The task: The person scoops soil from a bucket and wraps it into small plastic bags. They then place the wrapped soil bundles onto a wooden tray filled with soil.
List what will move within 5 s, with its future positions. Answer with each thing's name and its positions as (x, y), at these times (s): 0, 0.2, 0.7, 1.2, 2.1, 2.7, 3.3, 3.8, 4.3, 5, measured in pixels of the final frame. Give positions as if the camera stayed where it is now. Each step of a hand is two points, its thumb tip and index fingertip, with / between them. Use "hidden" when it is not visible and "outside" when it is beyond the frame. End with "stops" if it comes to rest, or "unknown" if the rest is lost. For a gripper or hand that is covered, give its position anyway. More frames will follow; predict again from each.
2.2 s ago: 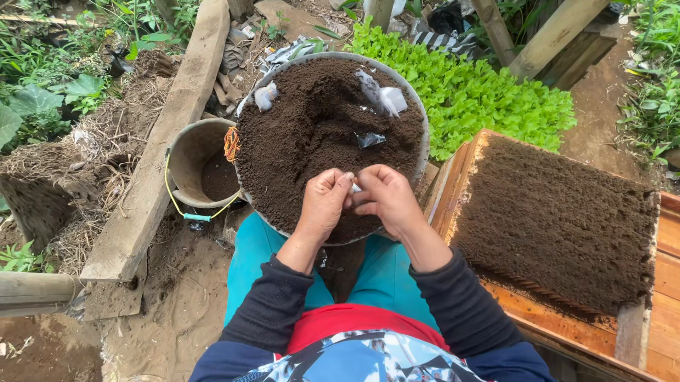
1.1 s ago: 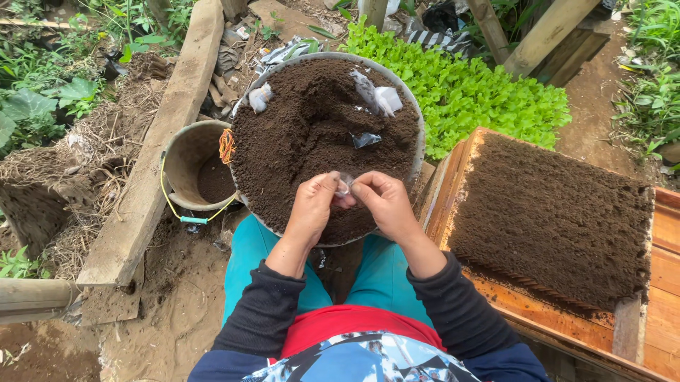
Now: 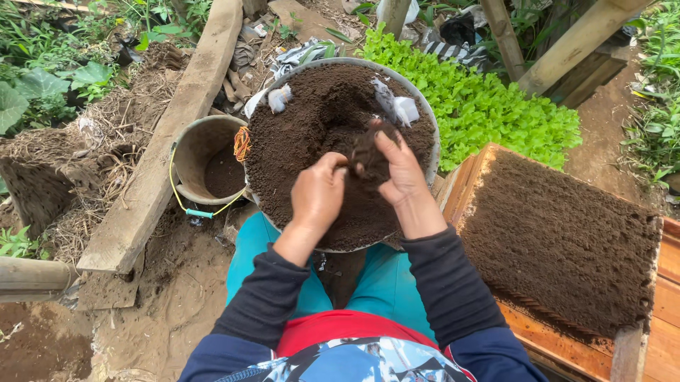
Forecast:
small clear plastic bag: hidden hidden (359, 176) (343, 177) (349, 176) (592, 272) hidden hidden hidden hidden
small clear plastic bag: (382, 148) (382, 148) (382, 148) (382, 148) (382, 148) (382, 148) (382, 148) (382, 148) (357, 144) (353, 171)
left hand: (341, 172)/(346, 163) (353, 183)/(362, 177) (361, 181)/(372, 172) (325, 146)/(340, 163) (323, 150)/(342, 158) (353, 183)/(355, 184) (301, 185)/(299, 187) (360, 192)/(362, 193) (330, 184)/(335, 189) (352, 165)/(352, 172)
right hand: (372, 133)/(374, 123) (377, 134)/(383, 118) (378, 199)/(369, 191) (370, 168)/(372, 157) (366, 153)/(383, 139) (591, 269)/(604, 271) (620, 323)/(619, 323) (464, 178)/(463, 175) (352, 157)/(354, 150) (392, 156)/(404, 141)

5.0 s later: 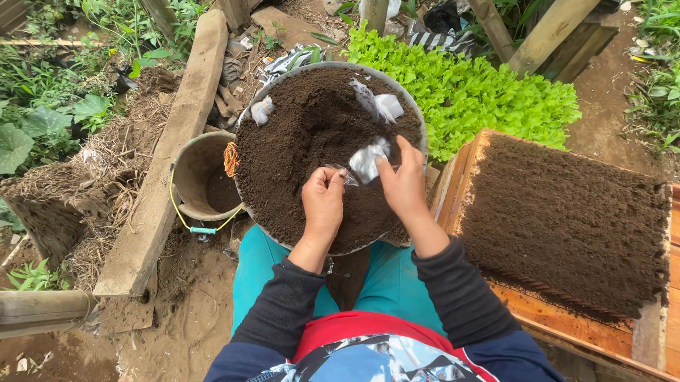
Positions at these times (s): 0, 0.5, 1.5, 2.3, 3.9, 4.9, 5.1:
small clear plastic bag: (343, 176) (355, 182) hidden (347, 177) (375, 164) hidden hidden
small clear plastic bag: (368, 160) (387, 155) stops
left hand: (342, 171)/(343, 177) (352, 183)/(346, 169) (335, 184)/(347, 176) (346, 179)/(358, 173) (316, 155)/(345, 160) (302, 179)/(302, 185) (326, 182)/(320, 190)
right hand: (379, 158)/(390, 141) (362, 185)/(357, 177) (349, 131)/(357, 120) (361, 195)/(355, 193) (381, 170)/(389, 157) (641, 308)/(655, 310) (621, 288)/(651, 289)

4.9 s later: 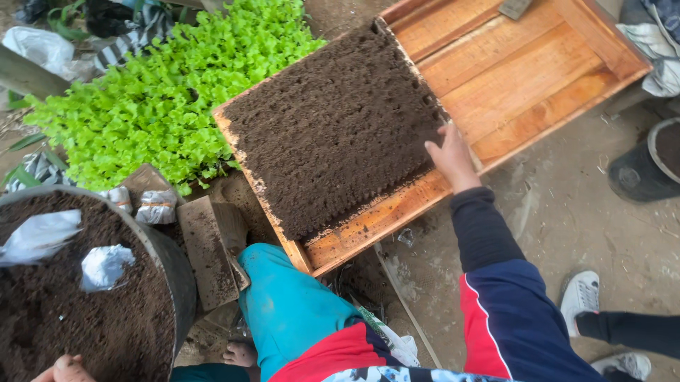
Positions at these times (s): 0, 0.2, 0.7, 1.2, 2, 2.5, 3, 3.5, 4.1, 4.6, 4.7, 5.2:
small clear plastic bag: (105, 266) (105, 266) (105, 266) (88, 305) (71, 343) outside hidden hidden (67, 346) outside (63, 379) (102, 331)
left hand: (67, 361)/(77, 363) (50, 377)/outside outside (55, 366)/(36, 354) (54, 365)/(57, 361) outside outside (69, 362)/(74, 342) (28, 380)/(21, 361) outside outside (15, 379)/(60, 340)
right hand: (427, 143)/(438, 131) (404, 141)/(421, 120) (112, 242)/(108, 231) (71, 305)/(70, 298) (60, 367)/(27, 365) (123, 336)/(93, 335) outside outside (71, 370)/(64, 371) (41, 333)/(37, 316) (77, 353)/(57, 338) outside

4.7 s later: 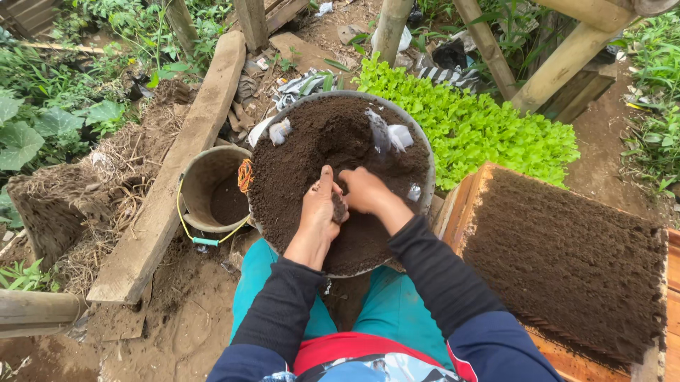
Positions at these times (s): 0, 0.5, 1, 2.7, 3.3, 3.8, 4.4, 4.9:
small clear plastic bag: (338, 207) (348, 203) (348, 197) hidden hidden hidden hidden hidden
small clear plastic bag: hidden hidden hidden hidden hidden (381, 178) (372, 193) (362, 209)
crumpled clear plastic bag: (361, 166) (352, 158) (330, 173) stops
left hand: (327, 166)/(340, 192) (312, 179)/(349, 188) (311, 173)/(344, 182) (349, 205)/(346, 213) (348, 198)/(349, 204) (311, 206)/(318, 218) (331, 211)/(337, 220) (364, 209)/(364, 218)
right hand: (344, 201)/(339, 183) (364, 156)/(370, 150) (363, 174)/(374, 164) (631, 359)/(630, 353) (464, 202)/(463, 200) (406, 175)/(410, 169) (359, 197)/(357, 192) (375, 198)/(375, 187)

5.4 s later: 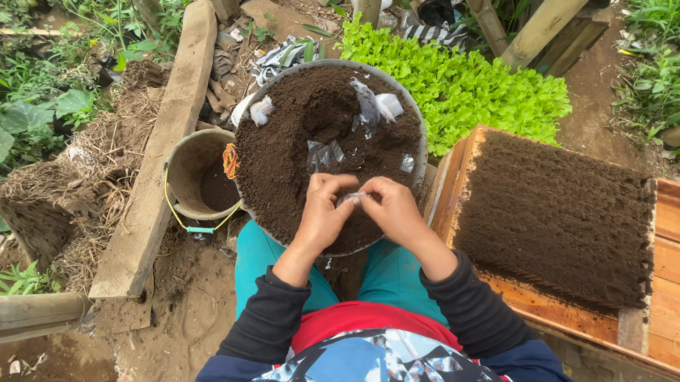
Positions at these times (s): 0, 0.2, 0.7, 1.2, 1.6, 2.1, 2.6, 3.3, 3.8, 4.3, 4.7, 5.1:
small clear plastic bag: (351, 197) (338, 187) (332, 191) (349, 182) (360, 176) (355, 177) (336, 185) (343, 184) (337, 181) (329, 178) (357, 155) (470, 185)
left hand: (355, 197)/(354, 186) (329, 175)/(336, 168) (320, 177)/(333, 171) (354, 187)/(364, 178) (367, 178)/(373, 170) (343, 164)/(349, 161) (322, 151)/(328, 165) (313, 168)/(338, 172) (313, 155)/(329, 163) (309, 147)/(322, 166) (301, 147)/(325, 153) (345, 165)/(351, 177)
right hand: (361, 198)/(360, 194) (346, 219)/(340, 197) (347, 169)/(349, 154) (370, 149)/(373, 130) (383, 182)/(372, 179) (361, 191)/(358, 188) (353, 165)/(358, 152) (356, 135)/(362, 121) (361, 175)/(344, 166) (341, 168)/(341, 156) (340, 161)/(351, 140) (465, 193)/(479, 187)

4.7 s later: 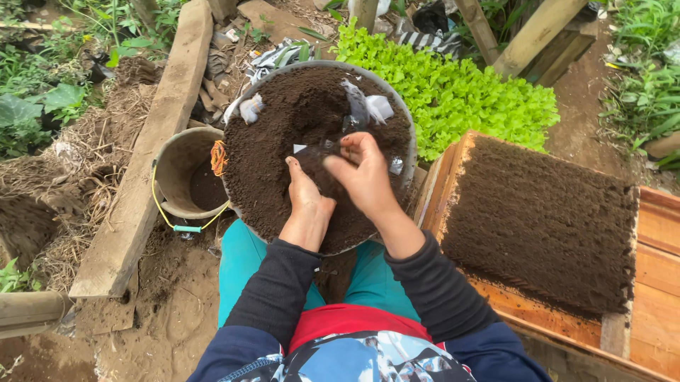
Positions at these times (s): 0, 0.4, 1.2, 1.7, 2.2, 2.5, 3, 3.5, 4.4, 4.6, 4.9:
small clear plastic bag: (345, 157) (457, 189) hidden hidden hidden hidden hidden hidden hidden hidden hidden
small clear plastic bag: hidden hidden hidden hidden hidden (361, 156) (312, 177) (209, 182) (297, 139) (296, 131) (325, 170)
crumpled clear plastic bag: (311, 150) (311, 150) (311, 150) (311, 150) (311, 150) (311, 150) (311, 150) hidden hidden (334, 122) hidden
left hand: (291, 148)/(315, 155) (334, 167)/(340, 179) (339, 198)/(332, 211) (329, 194)/(330, 203) (288, 192)/(296, 196) (305, 183)/(309, 184) (307, 180)/(308, 176) (204, 187)/(209, 183) (290, 146)/(293, 144) (290, 138)/(292, 138) (316, 159)/(321, 159)
right hand: (328, 162)/(340, 142) (452, 197)/(465, 191) (448, 268)/(450, 261) (453, 259)/(454, 249) (357, 171)/(362, 165) (370, 157)/(370, 153) (330, 186)/(331, 156) (302, 145)/(297, 143) (338, 144)/(329, 144) (344, 130)/(340, 97) (323, 148)/(327, 141)

